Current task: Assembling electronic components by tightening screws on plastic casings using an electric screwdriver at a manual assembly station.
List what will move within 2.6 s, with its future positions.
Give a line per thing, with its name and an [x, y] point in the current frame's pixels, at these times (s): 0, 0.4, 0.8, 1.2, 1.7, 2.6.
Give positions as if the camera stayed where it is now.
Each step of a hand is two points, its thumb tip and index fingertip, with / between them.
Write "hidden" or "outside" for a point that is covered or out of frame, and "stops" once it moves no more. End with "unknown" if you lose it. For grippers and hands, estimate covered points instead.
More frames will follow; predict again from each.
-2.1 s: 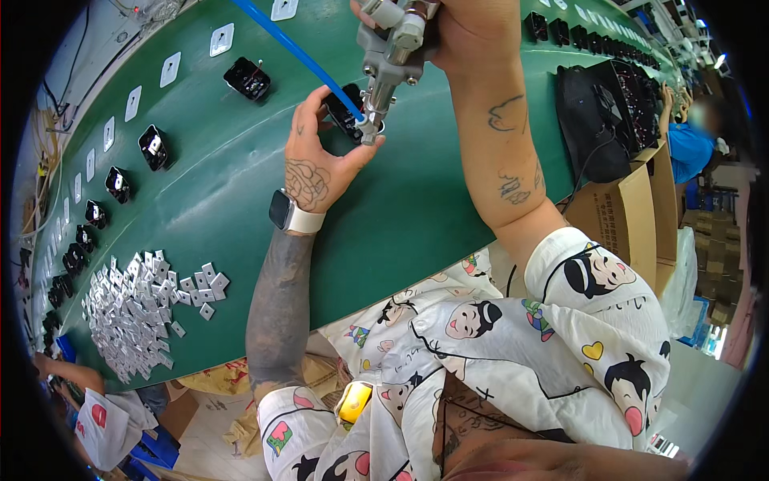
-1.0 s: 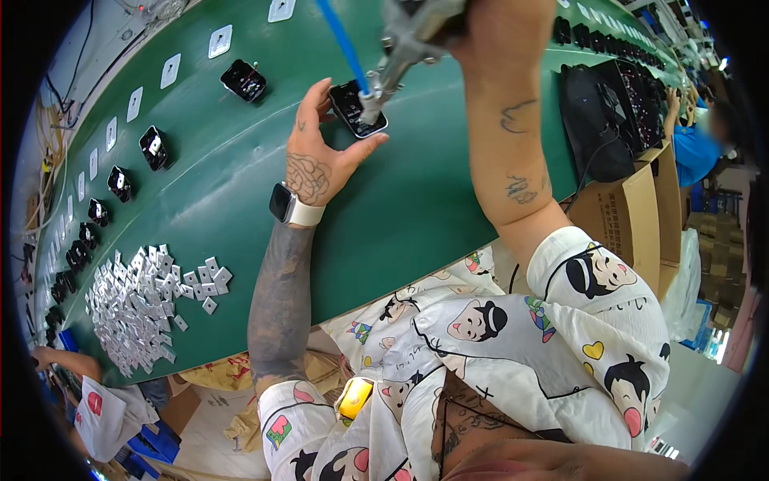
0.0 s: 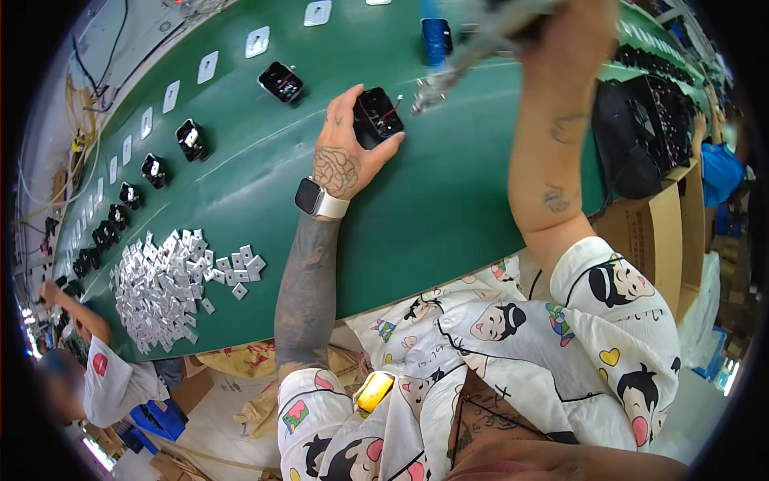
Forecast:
electric screwdriver with blue feed tube: [487, 42] [549, 36] [571, 41] [588, 47] [492, 42] [527, 46]
black plastic casing: [377, 115] [365, 42] [350, 40] stops
black plastic casing: [436, 40] [436, 40] [436, 40] [459, 41] [426, 98] [429, 104]
left hand: [399, 134]/[362, 82] [387, 61]/[348, 19] [428, 59]/[427, 11] [453, 72]/[445, 23] [451, 125]/[395, 64] [452, 126]/[402, 58]

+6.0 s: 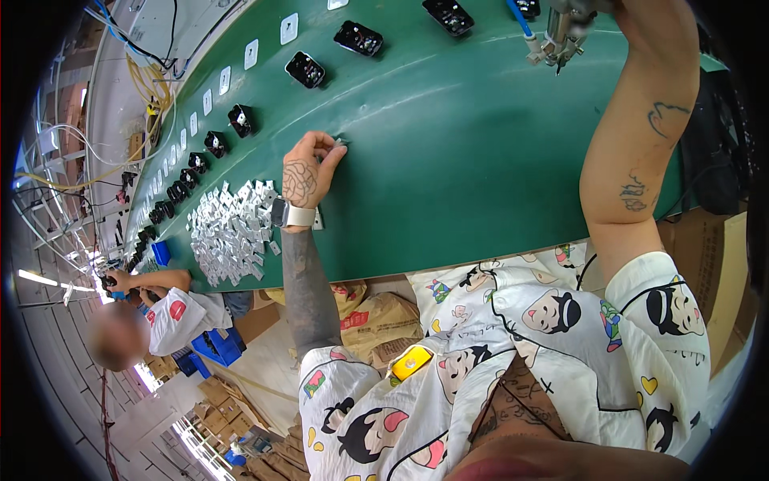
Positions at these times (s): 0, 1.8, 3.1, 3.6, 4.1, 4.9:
electric screwdriver with blue feed tube: hidden [552, 31] [570, 19] [577, 34] [579, 28] [581, 21]
small square metal plate: [340, 142] [294, 79] hidden [289, 84] [283, 86] [283, 86]
small square metal plate: hidden [321, 198] [329, 49] [326, 55] stops
small square metal plate: hidden hidden hidden hidden [304, 207] [400, 29]
left hand: [340, 148]/[330, 137] [324, 203]/[313, 194] [329, 51]/[316, 52] [300, 79]/[278, 75] [307, 210]/[296, 206] [402, 28]/[392, 25]

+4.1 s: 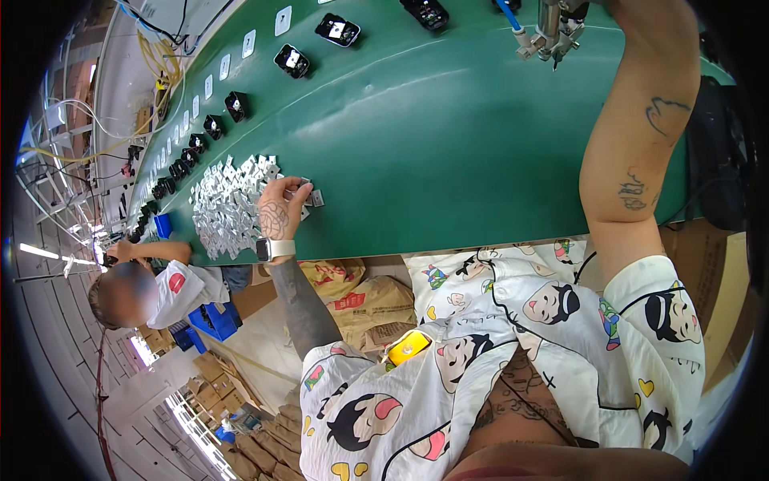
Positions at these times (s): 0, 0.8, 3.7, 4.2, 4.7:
electric screwdriver with blue feed tube: [583, 10] [587, 5] hidden hidden outside
small square metal plate: [305, 184] [420, 6] [366, 24] stops
left hand: [307, 187]/[297, 182] [413, 11]/[403, 7] [487, 65]/[477, 63] [489, 65]/[477, 64] [500, 67]/[488, 61]

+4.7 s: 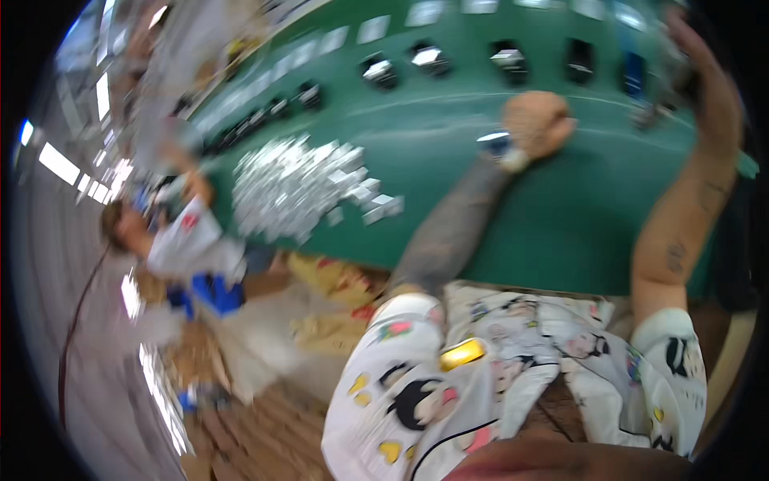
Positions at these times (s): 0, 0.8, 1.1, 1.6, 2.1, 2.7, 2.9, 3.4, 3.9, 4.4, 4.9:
electric screwdriver with blue feed tube: [673, 78] [679, 96] [655, 89] [606, 76] [605, 76] [601, 75] [604, 76] [633, 75] [589, 72] [585, 72] [626, 63]
black plastic casing: [579, 60] [537, 56] [541, 95] [541, 105] [543, 105] [544, 106] [547, 105] [549, 111] [550, 112] [550, 114] [518, 99]
left hand: [571, 125]/[561, 118] [535, 80]/[528, 31] [545, 119]/[530, 66] [554, 132]/[524, 76] [555, 135]/[524, 78] [556, 134]/[527, 79] [560, 135]/[531, 81] [556, 139]/[536, 81] [556, 141]/[528, 80] [553, 143]/[530, 81] [522, 123]/[502, 72]

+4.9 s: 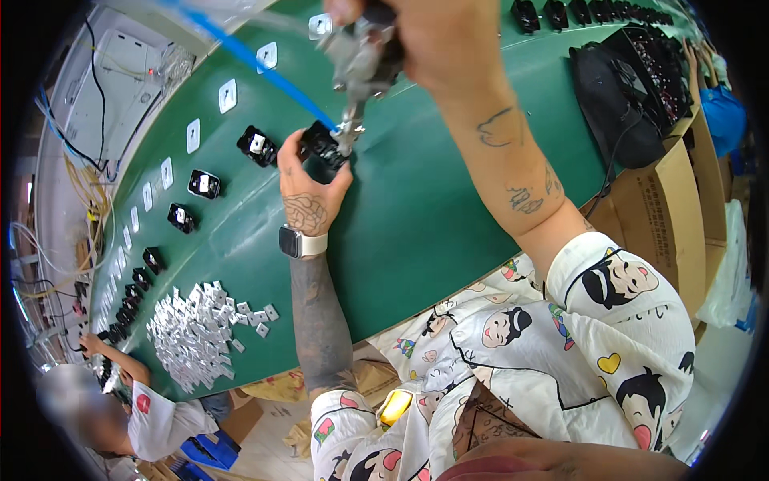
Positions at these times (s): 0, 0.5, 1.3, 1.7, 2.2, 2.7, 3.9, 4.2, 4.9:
electric screwdriver with blue feed tube: [364, 63] [440, 30] [376, 68] [361, 83] stops
black plastic casing: [322, 148] [282, 114] stops
black plastic casing: [382, 59] [382, 59] [364, 137] [358, 131] [358, 128] [361, 131] [368, 134] stops
left hand: [347, 162]/[302, 126] [341, 101]/[309, 55] [373, 154]/[315, 110] [380, 150]/[316, 108] [381, 148]/[314, 106] [380, 148]/[318, 109] [387, 154]/[322, 106] stops
right hand: outside outside outside [281, 4]/outside [283, 5]/outside [282, 4]/outside outside [292, 1]/outside [289, 4]/outside

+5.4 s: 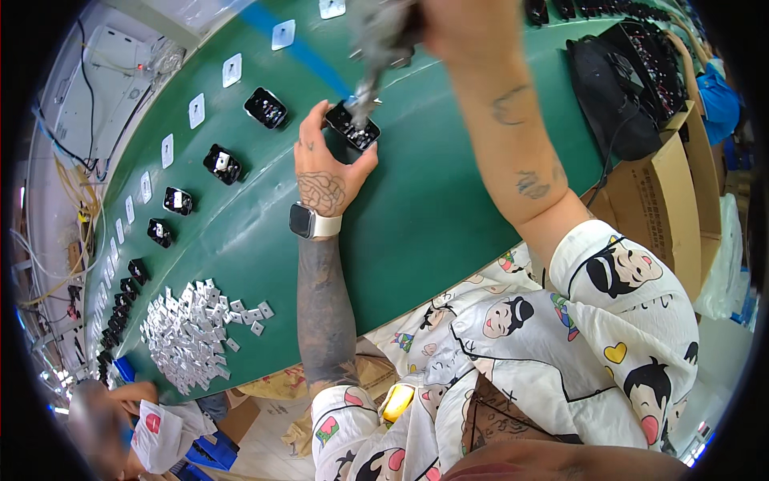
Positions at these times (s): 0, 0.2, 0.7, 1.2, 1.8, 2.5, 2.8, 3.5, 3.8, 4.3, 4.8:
electric screwdriver with blue feed tube: [384, 36] [466, 25] [487, 7] [432, 27] [382, 54] [425, 38] [370, 54] [346, 77] [470, 26] [512, 10] [516, 10]
black plastic casing: [353, 126] [340, 114] [320, 69] stops
black plastic casing: hidden [402, 38] [402, 38] [372, 114] [364, 112] [373, 117] [382, 117] [379, 123] [363, 115] [371, 41] [371, 41]
black plastic casing: hidden hidden hidden hidden hidden hidden hidden hidden [442, 28] [442, 28] [407, 59]
left hand: [370, 143]/[322, 100] [353, 125]/[314, 87] [389, 73]/[375, 17] [385, 132]/[341, 91] [385, 134]/[322, 96] [387, 138]/[325, 97] [391, 139]/[321, 97] [386, 141]/[316, 103] [375, 133]/[327, 91] [400, 67]/[378, 19] [419, 85]/[393, 37]

